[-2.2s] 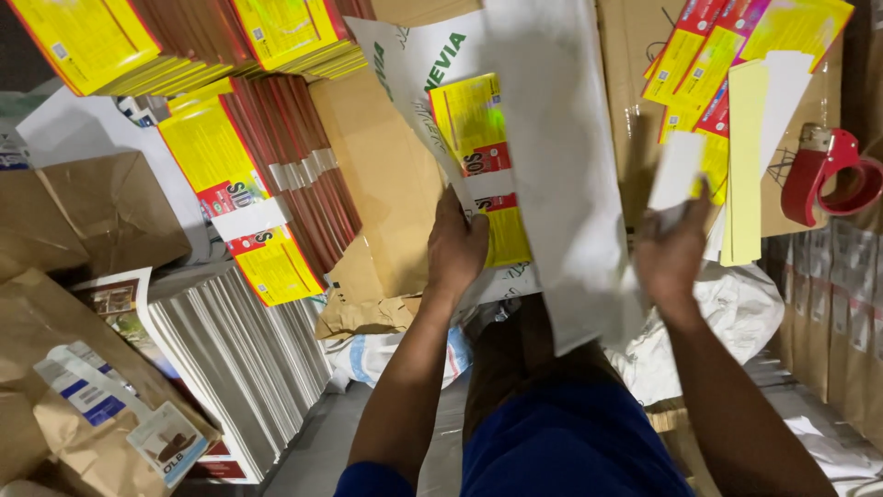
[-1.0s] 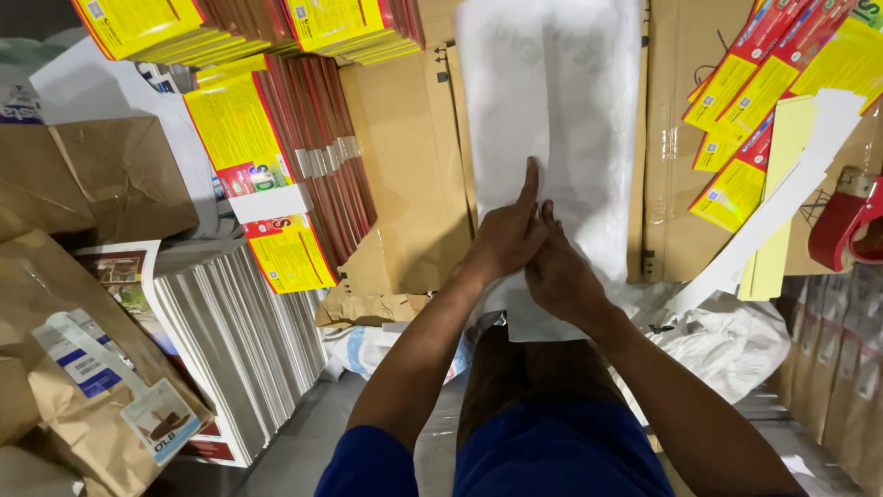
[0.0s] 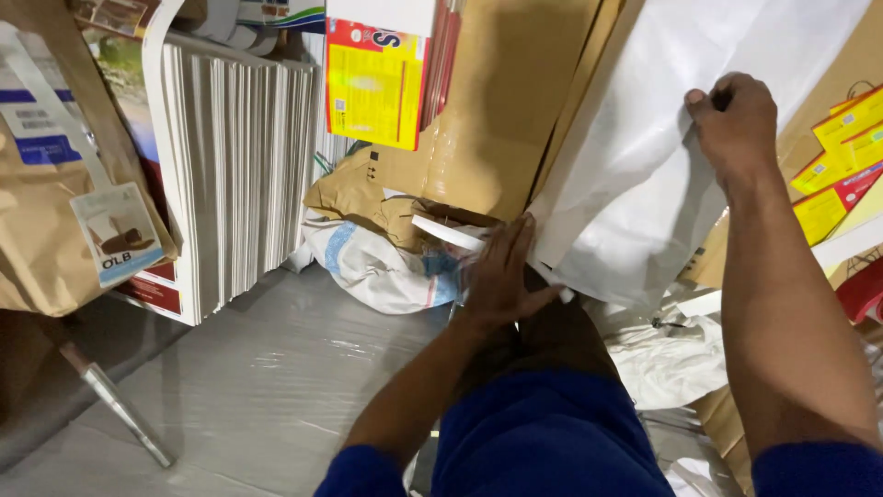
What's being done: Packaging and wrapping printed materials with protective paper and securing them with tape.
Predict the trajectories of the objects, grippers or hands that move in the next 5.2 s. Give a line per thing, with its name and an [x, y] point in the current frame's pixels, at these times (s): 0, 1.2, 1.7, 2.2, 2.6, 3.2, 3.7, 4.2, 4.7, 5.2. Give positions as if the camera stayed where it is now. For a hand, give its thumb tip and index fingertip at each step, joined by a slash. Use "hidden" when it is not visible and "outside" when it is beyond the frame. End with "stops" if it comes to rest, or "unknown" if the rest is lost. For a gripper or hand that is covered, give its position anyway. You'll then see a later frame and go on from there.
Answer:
white NEVIA wrapping paper sheet: [676, 131] [696, 101] [709, 99] [725, 95] [707, 104] [708, 107] [706, 108] [706, 126] [703, 94] [708, 92]
thin white paper strip: [476, 246] [567, 271] stops
left hand: [558, 289]/[530, 221] [653, 141]/[662, 69] [655, 116]/[623, 54] [624, 109]/[612, 51] [656, 139]/[667, 81] [679, 165]/[696, 99] [682, 160]/[707, 95] [686, 176]/[717, 96] [664, 149]/[685, 87] [689, 152]/[620, 76]
right hand: [692, 99]/[706, 107] [713, 114]/[722, 110] [752, 157]/[816, 102] [682, 155]/[700, 99] [677, 179]/[683, 170] [674, 179]/[721, 102] [691, 130]/[815, 88] [726, 170]/[763, 124] [694, 139]/[786, 86] [701, 137]/[779, 101]

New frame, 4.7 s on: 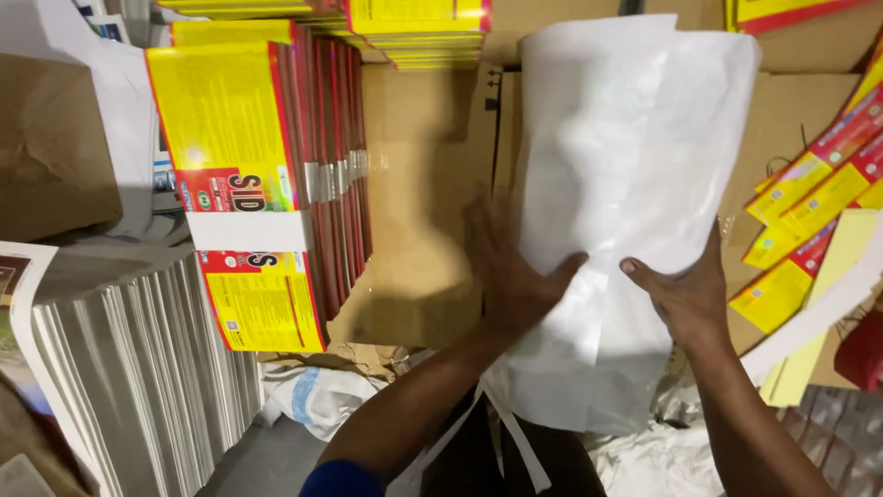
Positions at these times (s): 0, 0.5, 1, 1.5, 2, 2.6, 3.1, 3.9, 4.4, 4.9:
white NEVIA wrapping paper sheet: [618, 221] [622, 218] [627, 227] [621, 231] [617, 224] [621, 231] [627, 244] [617, 244] [611, 245] [615, 253]
red tape dispenser: [864, 356] [864, 356] [864, 356] [864, 356] [864, 356] [864, 356] outside [806, 366] [647, 237] [640, 227]
left hand: [596, 277]/[595, 225] [620, 284]/[530, 218] [612, 285]/[526, 214] [601, 282]/[601, 229] [613, 312]/[617, 209] [618, 328]/[636, 202] [619, 323]/[636, 197] [618, 323]/[632, 197] [623, 328]/[616, 191] [624, 327]/[616, 188]
right hand: [622, 266]/[699, 199] [629, 264]/[697, 211] [627, 276]/[719, 217] [617, 270]/[640, 227] [593, 339]/[633, 279] [654, 369]/[665, 332] outside outside/[828, 333] [636, 246]/[673, 203] [626, 235]/[655, 195]

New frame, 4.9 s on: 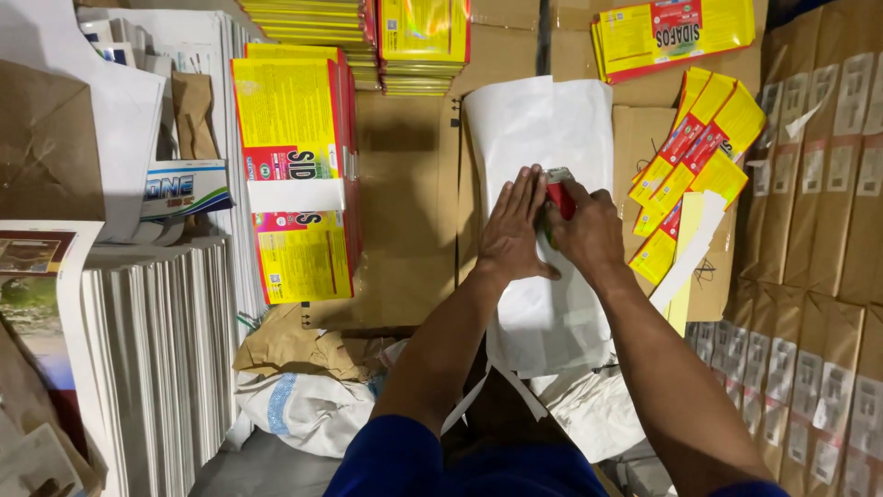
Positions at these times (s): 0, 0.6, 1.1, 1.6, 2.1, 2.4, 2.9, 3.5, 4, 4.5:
white NEVIA wrapping paper sheet: [545, 221] [544, 227] [548, 227] [548, 223] [547, 223] [550, 227] [518, 245] stops
red tape dispenser: [559, 200] [556, 205] [556, 236] [572, 248] [650, 291] [657, 284] [656, 292] [675, 345] [640, 404] [608, 416]
left hand: [558, 281]/[539, 176] [562, 283]/[538, 177] [559, 286]/[555, 194] [558, 289]/[555, 199] [551, 262]/[547, 219] [552, 240]/[549, 215] [627, 277]/[637, 280] [636, 354]/[646, 338] [568, 391]/[560, 362] [540, 407]/[533, 375]
right hand: [550, 208]/[565, 178] [545, 218]/[564, 187] [553, 250]/[561, 226] [567, 248]/[573, 224] [684, 282]/[655, 246] [698, 275]/[646, 241] [707, 288]/[677, 258] [705, 369]/[681, 300] [647, 440]/[634, 399] [623, 470]/[584, 439]

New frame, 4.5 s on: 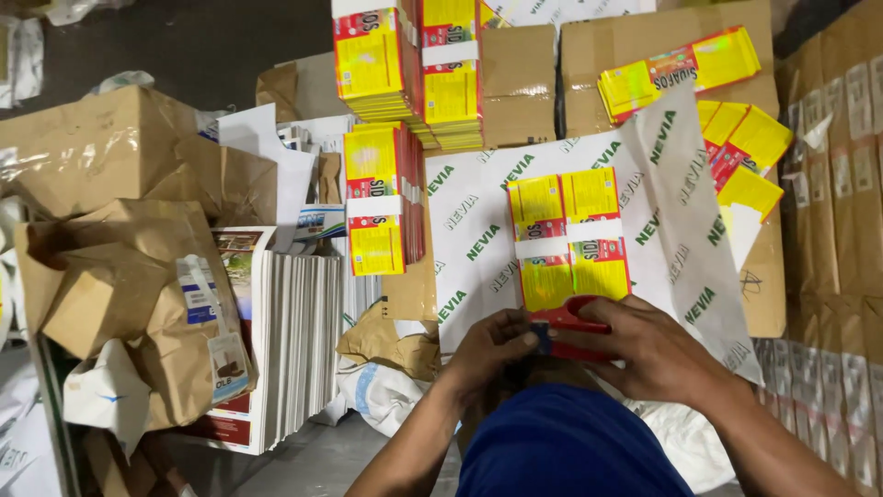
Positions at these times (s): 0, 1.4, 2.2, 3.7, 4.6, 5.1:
white NEVIA wrapping paper sheet: [579, 242] [579, 242] [579, 242] [602, 207] [596, 212] [542, 234]
red tape dispenser: [577, 331] [528, 353] [568, 342] outside [747, 244] [716, 260]
left hand: [533, 335]/[535, 320] [499, 346]/[502, 332] [502, 321]/[487, 312] [761, 231]/[782, 209] [641, 246]/[646, 245] [558, 262]/[566, 255]
right hand: [586, 370]/[549, 336] [545, 396]/[508, 357] [570, 371]/[546, 337] [863, 316]/outside [722, 266]/[749, 230] [611, 256]/[621, 221]

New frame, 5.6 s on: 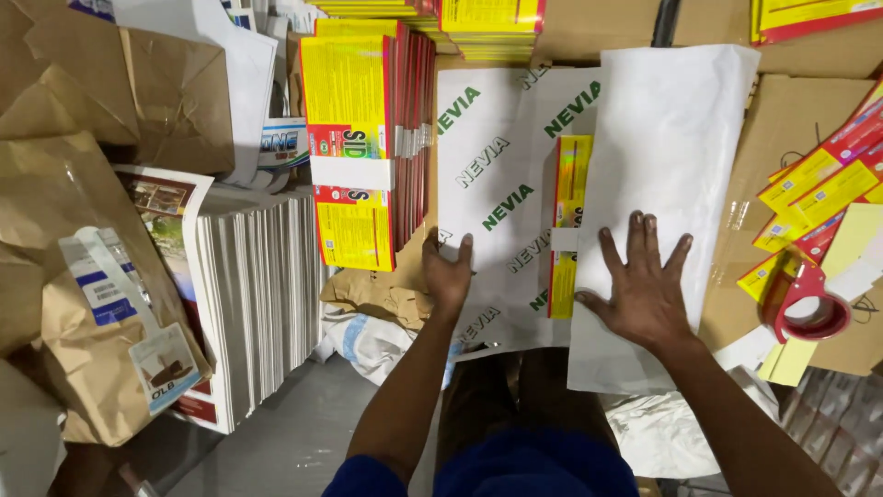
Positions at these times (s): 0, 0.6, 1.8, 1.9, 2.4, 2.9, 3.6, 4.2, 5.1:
white NEVIA wrapping paper sheet: [586, 214] [641, 214] [625, 238] [632, 243] [630, 257] [631, 257] [632, 255] [629, 258] [627, 251]
thin white paper strip: hidden [523, 365] [518, 369] [517, 372] [540, 369] [535, 361] [550, 390] [554, 419] [663, 391]
left hand: [467, 238]/[430, 232] [607, 262]/[588, 269] [598, 256]/[602, 247] [602, 255]/[605, 247] [598, 289]/[609, 254] [595, 287]/[616, 248] [591, 284]/[606, 249] stops
right hand: [579, 291]/[607, 229] [592, 275]/[602, 231] [521, 370]/[574, 346] [498, 380]/[560, 352] [594, 361]/[606, 353] [552, 409]/[550, 397] [552, 372]/[539, 364] [557, 373]/[543, 371] [652, 424]/[651, 409]

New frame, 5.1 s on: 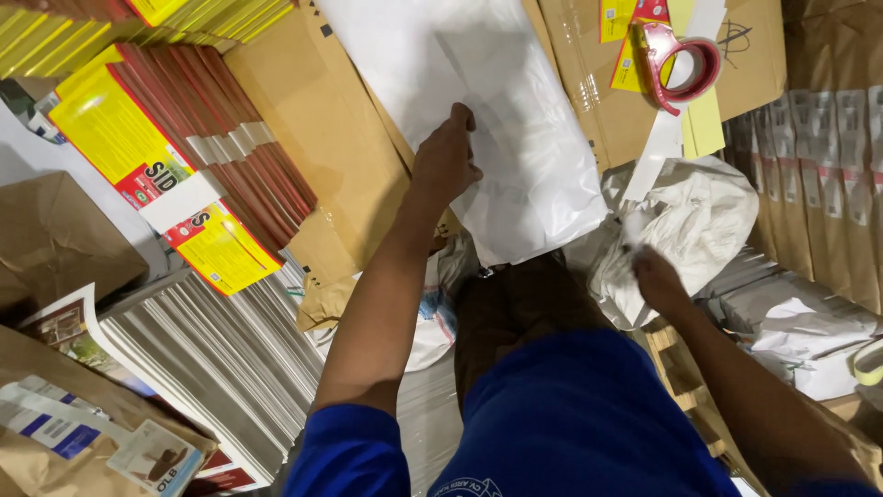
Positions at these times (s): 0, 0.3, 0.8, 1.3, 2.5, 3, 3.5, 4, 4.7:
white NEVIA wrapping paper sheet: [476, 117] [461, 98] [474, 62] [462, 67] [464, 77] [466, 84] [468, 81] [467, 85] [459, 82]
left hand: [479, 175]/[469, 129] [474, 164]/[465, 118] [494, 152]/[402, 108] [429, 138]/[395, 113] [472, 135]/[453, 83] [452, 126]/[406, 91] [467, 131]/[446, 81] [464, 136]/[448, 82] [479, 132]/[451, 59]
right hand: [636, 267]/[632, 254] [653, 170]/[677, 129] [545, 87]/outside [503, 88]/[500, 9] [481, 107]/[473, 39] [487, 106]/[464, 66] [486, 113]/[476, 89] [479, 116]/[454, 56] [473, 123]/[480, 35]

